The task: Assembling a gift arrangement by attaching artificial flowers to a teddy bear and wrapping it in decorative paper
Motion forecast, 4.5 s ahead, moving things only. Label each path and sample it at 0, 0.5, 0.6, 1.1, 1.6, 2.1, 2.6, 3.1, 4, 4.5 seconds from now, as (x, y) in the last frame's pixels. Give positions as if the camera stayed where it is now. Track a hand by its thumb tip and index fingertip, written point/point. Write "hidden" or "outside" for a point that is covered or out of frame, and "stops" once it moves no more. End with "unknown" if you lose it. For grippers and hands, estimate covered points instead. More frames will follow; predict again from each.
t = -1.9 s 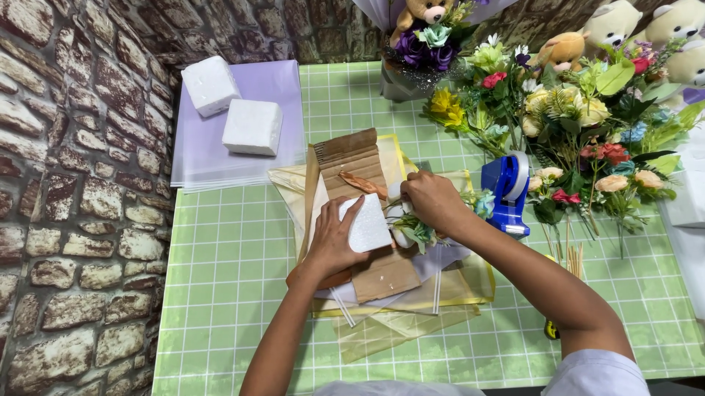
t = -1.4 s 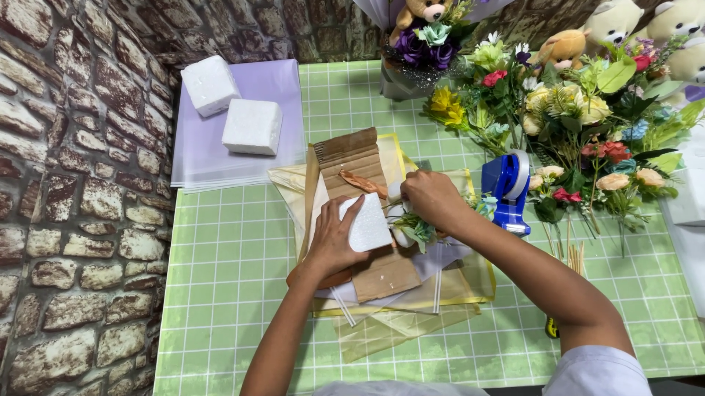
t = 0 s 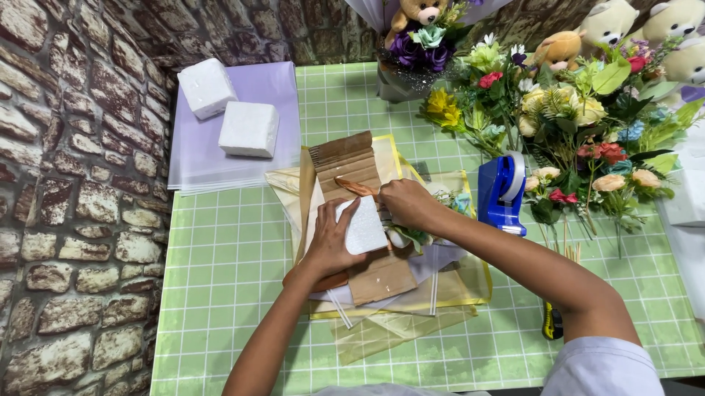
pale blue artificial rose sprig: (459, 204) (455, 207) (455, 200) (447, 182) (421, 167) (448, 173) (450, 178) (449, 183) (438, 188) hidden
right hand: (395, 207)/(393, 208) (393, 208)/(393, 209) (388, 208)/(393, 208) (398, 194)/(394, 197) (394, 187)/(397, 198) (405, 201)/(406, 201) (404, 205)/(407, 207) (399, 209)/(402, 209) (386, 214)/(388, 212) (402, 209)/(407, 206)

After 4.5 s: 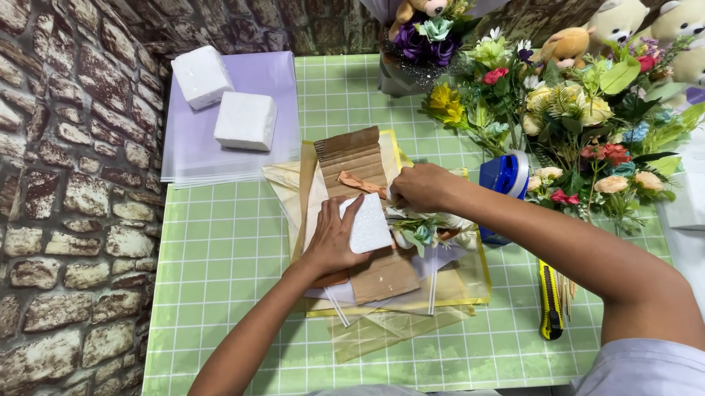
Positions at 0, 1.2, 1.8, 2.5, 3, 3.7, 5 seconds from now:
white foam block with teddy bear and flowers: (372, 224) (372, 224) (371, 224) (369, 223) (372, 229) (394, 247) (392, 247)
pale blue artificial rose sprig: hidden (433, 186) (427, 185) (420, 184) (376, 154) (379, 179) (377, 184)
left hand: (370, 258)/(361, 199) (369, 257)/(364, 198) (368, 258)/(362, 198) (367, 257)/(360, 197) (399, 253)/(348, 210) (384, 208)/(357, 180) (395, 240)/(369, 211)
right hand: (402, 207)/(408, 204) (389, 211)/(392, 213) (384, 210)/(392, 206) (466, 204)/(452, 187) (415, 250)/(417, 223) (396, 237)/(411, 219) (383, 257)/(421, 217)

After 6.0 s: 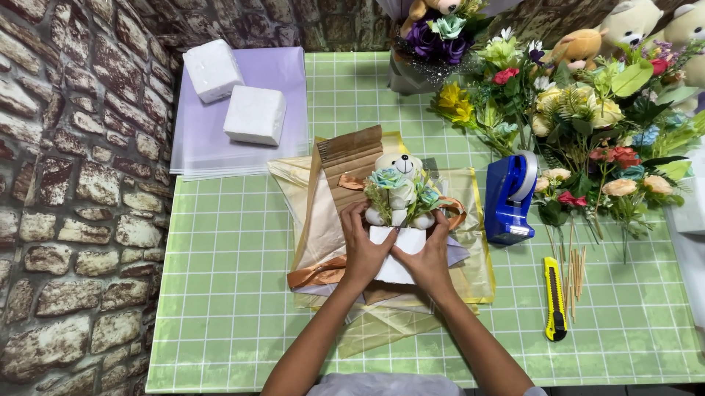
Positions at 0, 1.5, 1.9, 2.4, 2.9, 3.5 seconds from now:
white foam block with teddy bear and flowers: (398, 243) (399, 258) (397, 257) (396, 258) (389, 247) (387, 244)
left hand: (395, 232)/(368, 206) (385, 213)/(391, 197) (389, 214)/(383, 182) (397, 228)/(380, 219) (382, 206)/(374, 209) (389, 205)/(378, 193)
right hand: (391, 248)/(436, 212) (407, 234)/(432, 204) (395, 247)/(408, 215) (382, 263)/(419, 224) (374, 251)/(409, 213) (375, 247)/(407, 209)

